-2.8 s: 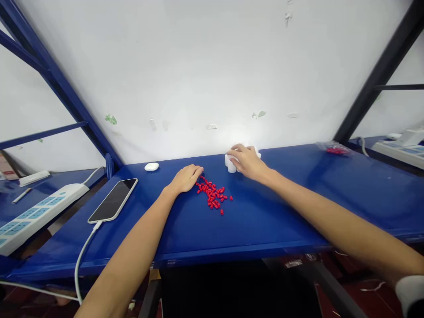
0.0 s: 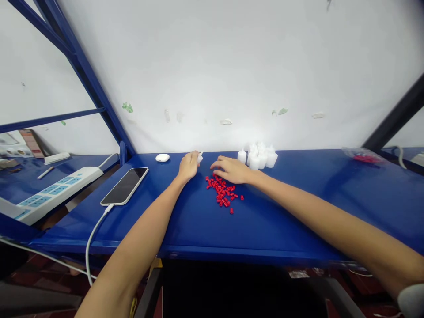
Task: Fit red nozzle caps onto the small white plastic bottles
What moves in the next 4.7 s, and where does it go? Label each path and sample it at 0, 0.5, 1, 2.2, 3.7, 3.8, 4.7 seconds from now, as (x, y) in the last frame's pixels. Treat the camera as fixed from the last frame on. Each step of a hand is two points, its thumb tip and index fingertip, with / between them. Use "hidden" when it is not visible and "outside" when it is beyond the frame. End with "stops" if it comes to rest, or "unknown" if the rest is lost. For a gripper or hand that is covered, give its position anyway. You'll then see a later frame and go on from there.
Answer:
small white plastic bottle: (199, 159) (202, 160) (208, 161) (200, 157) (208, 163) stops
left hand: (196, 152)/(200, 161) (200, 152)/(206, 161) (206, 155)/(206, 170) (208, 150)/(203, 167) (212, 160)/(204, 171) (212, 161)/(204, 171) (203, 149)/(203, 156)
right hand: (214, 172)/(211, 171) (212, 158)/(209, 159) (212, 159)/(212, 158) (217, 172)/(211, 163) (211, 167)/(209, 164) (211, 168)/(209, 163) (214, 165)/(202, 157)

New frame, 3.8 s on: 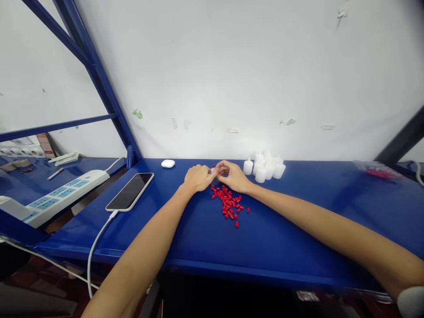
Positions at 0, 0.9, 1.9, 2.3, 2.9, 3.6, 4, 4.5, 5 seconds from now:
red nozzle cap: (216, 167) (213, 160) (214, 164) (214, 164) (214, 164) (214, 164) (214, 164) (213, 159) (211, 155)
left hand: (218, 169)/(209, 178) (210, 157)/(209, 163) (205, 159)/(208, 166) (212, 165)/(213, 175) (215, 162)/(214, 176) (212, 159)/(212, 160) (196, 160)/(197, 154) (199, 151)/(201, 163) (204, 162)/(207, 170)
right hand: (217, 176)/(215, 171) (220, 173)/(208, 165) (212, 184)/(209, 185) (219, 168)/(214, 165) (217, 170)/(215, 169) (219, 174)/(208, 172) (219, 170)/(214, 157) (218, 172)/(213, 163) (219, 176)/(214, 179)

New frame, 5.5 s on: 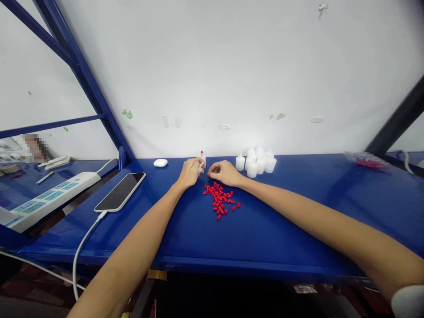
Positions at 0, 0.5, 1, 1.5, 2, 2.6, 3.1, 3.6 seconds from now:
small white plastic bottle: (201, 169) (204, 164) (208, 163) stops
red nozzle cap: (209, 175) (208, 164) (209, 164) (215, 156) (211, 159) stops
left hand: (199, 163)/(204, 169) (207, 160)/(207, 171) (205, 164)/(204, 159) (198, 157)/(200, 159) (197, 159)/(199, 167) (204, 161)/(203, 173) (209, 162)/(210, 170) (203, 161)/(202, 161)
right hand: (209, 175)/(209, 177) (208, 166)/(207, 165) (210, 171)/(207, 164) (213, 168)/(205, 161) (216, 177)/(211, 180) (212, 178)/(213, 178) (208, 169)/(208, 168) (213, 177)/(202, 174)

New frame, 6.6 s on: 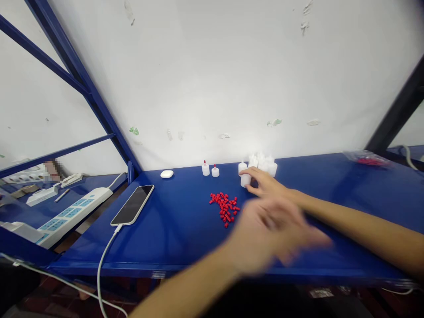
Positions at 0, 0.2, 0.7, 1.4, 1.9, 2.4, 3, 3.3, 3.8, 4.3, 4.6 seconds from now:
small white plastic bottle: (245, 179) (233, 161) (204, 171) (191, 175) (196, 172) (202, 175) (202, 177) (203, 178) (203, 178) (198, 176) (199, 174)
left hand: (279, 214)/(269, 210) (202, 157)/(207, 167) (198, 157)/(207, 163) (190, 166)/(198, 169) (196, 169)/(201, 169) (202, 173)/(206, 178) (209, 181)/(207, 178) (211, 182)/(209, 177) (210, 180)/(209, 178) (200, 169)/(200, 182) (201, 170)/(200, 183)
right hand: (247, 184)/(238, 175) (234, 168)/(228, 156) (203, 180)/(195, 167) (212, 186)/(210, 186) (211, 189)/(214, 190) (217, 190)/(214, 192) (214, 188)/(213, 188) (210, 182)/(209, 180) (210, 177)/(208, 177) (211, 177)/(205, 175) (211, 186)/(196, 181)

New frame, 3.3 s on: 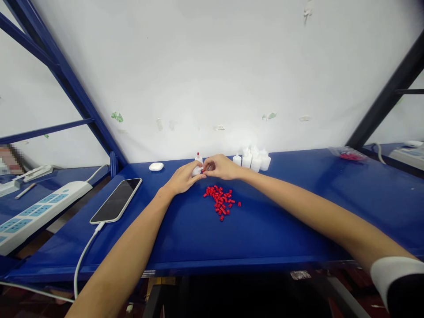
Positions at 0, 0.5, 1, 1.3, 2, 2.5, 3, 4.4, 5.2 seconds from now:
small white plastic bottle: (197, 170) (197, 171) (192, 169) (192, 167) (193, 163) (191, 164) (199, 170) hidden (203, 173)
red nozzle cap: hidden hidden hidden hidden hidden (208, 186) (205, 174) hidden (203, 166)
left hand: (206, 175)/(203, 170) (204, 173)/(203, 171) (194, 161)/(194, 175) (195, 163)/(194, 176) (192, 161)/(196, 168) (188, 159)/(195, 165) (197, 167)/(199, 177) (193, 162)/(194, 165) (188, 165)/(192, 170)
right hand: (205, 175)/(203, 173) (205, 170)/(202, 170) (206, 170)/(199, 167) (205, 178)/(190, 174) (214, 167)/(204, 157) (209, 187)/(210, 188) (208, 176)/(206, 177) (203, 181)/(192, 177) (214, 181)/(212, 183)

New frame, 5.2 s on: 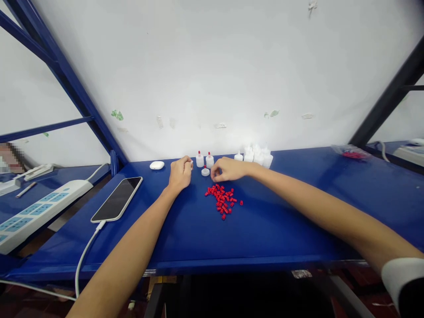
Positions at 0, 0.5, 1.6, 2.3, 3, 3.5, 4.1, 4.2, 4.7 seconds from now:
red nozzle cap: hidden hidden hidden hidden hidden (203, 189) (201, 165) (201, 165) (198, 168)
left hand: (189, 163)/(193, 169) (193, 166)/(198, 172) (200, 164)/(200, 161) (189, 159)/(193, 164) (196, 159)/(200, 170) (195, 158)/(200, 170) (199, 161)/(204, 165) (201, 162)/(204, 164) (199, 164)/(200, 156)
right hand: (215, 180)/(214, 182) (218, 179)/(218, 180) (203, 172)/(203, 171) (210, 172)/(201, 169) (209, 188)/(205, 191) (207, 189)/(202, 192) (201, 168)/(202, 166) (200, 168)/(201, 166) (198, 169)/(199, 171)

